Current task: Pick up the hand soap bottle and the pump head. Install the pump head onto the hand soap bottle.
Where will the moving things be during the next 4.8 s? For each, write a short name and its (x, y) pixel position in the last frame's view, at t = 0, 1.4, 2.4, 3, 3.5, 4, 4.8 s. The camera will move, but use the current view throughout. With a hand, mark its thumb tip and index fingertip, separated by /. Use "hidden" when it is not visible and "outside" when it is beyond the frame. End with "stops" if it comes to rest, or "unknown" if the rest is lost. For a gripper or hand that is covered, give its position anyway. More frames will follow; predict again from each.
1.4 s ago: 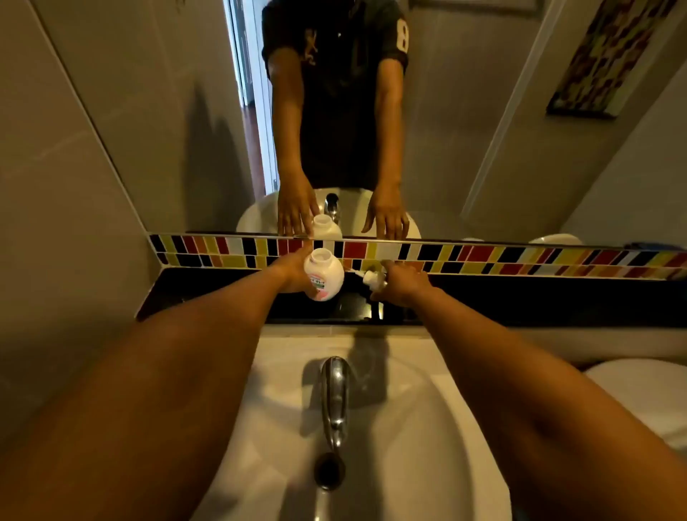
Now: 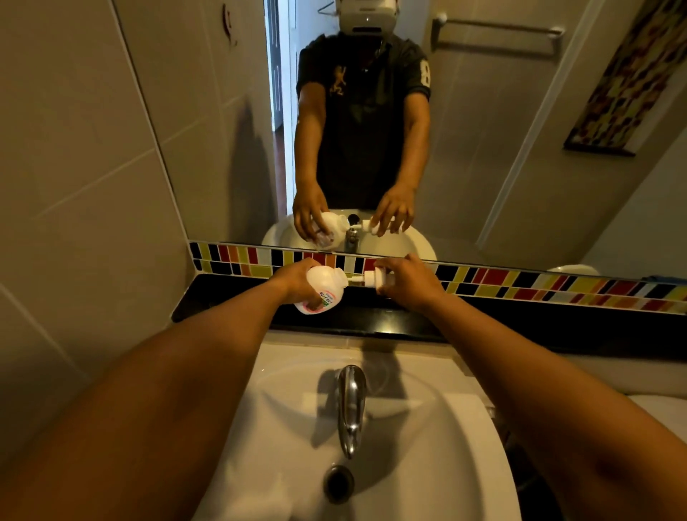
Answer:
white hand soap bottle: (321, 290) (344, 286) (352, 286) (354, 286) (357, 290) (360, 291) (361, 295)
white soap pump head: (377, 278) (378, 253) (384, 249) (386, 248) (389, 250) stops
left hand: (321, 307)/(321, 271) (345, 300)/(345, 268) (354, 298)/(355, 270) (356, 297)/(358, 271) (357, 298)/(359, 278) (363, 296)/(362, 281) (359, 295)/(364, 289)
right hand: (377, 290)/(375, 263) (369, 275)/(369, 264) (369, 266)/(371, 261) (369, 254)/(373, 261) (376, 272)/(372, 266) (367, 257)/(370, 263) (373, 260)/(376, 271)

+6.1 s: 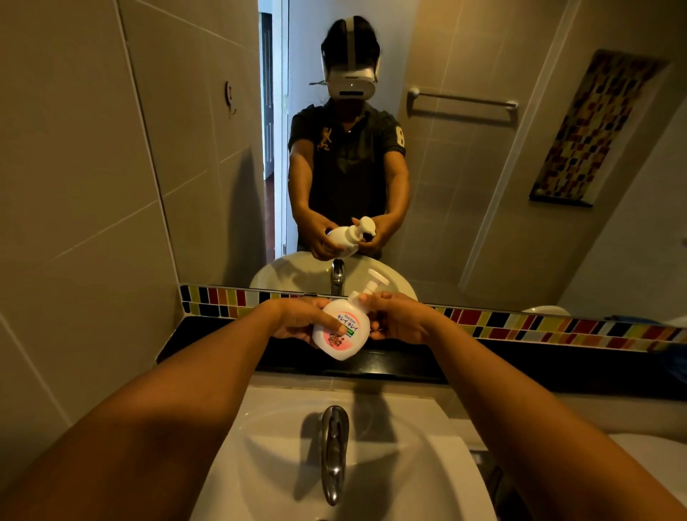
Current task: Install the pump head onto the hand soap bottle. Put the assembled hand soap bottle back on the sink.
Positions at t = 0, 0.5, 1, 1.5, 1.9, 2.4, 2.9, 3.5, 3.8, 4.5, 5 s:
white hand soap bottle: (341, 328) (340, 328) (340, 329) (340, 330) (341, 327) (338, 324) (347, 325) (356, 320) (356, 321) (359, 320) (347, 324)
white soap pump head: (370, 287) (370, 286) (370, 286) (370, 290) (371, 287) (368, 286) (378, 281) (389, 279) (387, 277) (381, 277) (355, 284)
left hand: (342, 331)/(344, 318) (340, 332)/(342, 319) (343, 333)/(344, 320) (342, 335)/(343, 321) (345, 331)/(344, 316) (341, 331)/(342, 314) (347, 325)/(349, 317) (360, 320)/(360, 312) (357, 320)/(359, 311) (363, 326)/(359, 307) (348, 333)/(343, 310)
right hand: (357, 298)/(354, 308) (352, 292)/(352, 308) (354, 294)/(354, 305) (355, 299)/(354, 310) (354, 293)/(356, 307) (355, 296)/(354, 306) (357, 288)/(358, 300) (362, 281)/(366, 286) (360, 284)/(364, 289) (358, 284)/(365, 291) (351, 340)/(355, 317)

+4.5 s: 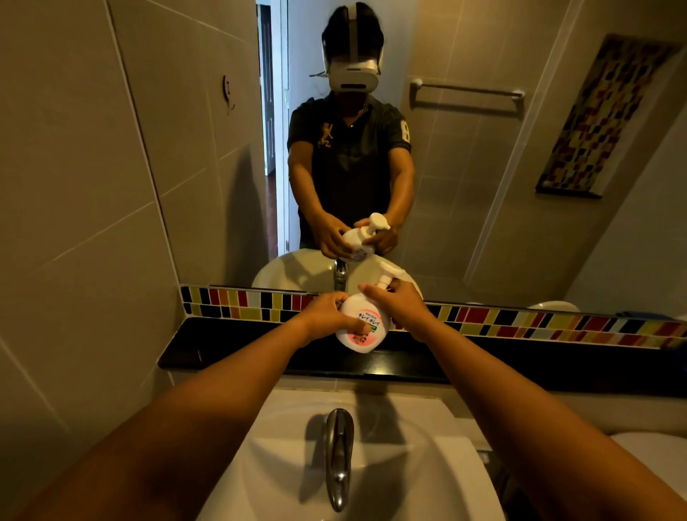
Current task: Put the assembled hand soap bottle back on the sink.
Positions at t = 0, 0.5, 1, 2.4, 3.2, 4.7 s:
white hand soap bottle: (363, 321) (351, 325) stops
white soap pump head: (385, 277) (359, 284) (355, 297) stops
left hand: (367, 327)/(363, 308) (351, 334)/(346, 311) (339, 343)/(338, 316) stops
right hand: (362, 284)/(368, 291) (355, 341)/(358, 318) (351, 345)/(358, 320) (346, 294)/(361, 288) (345, 294)/(357, 285) (352, 301)/(354, 285)

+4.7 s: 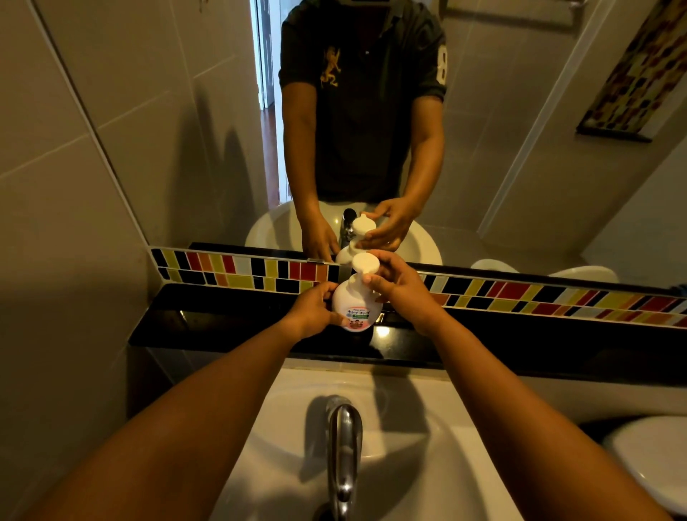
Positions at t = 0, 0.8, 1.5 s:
right hand: (365, 276)/(367, 255) (374, 288)/(383, 257) (370, 313)/(374, 294)

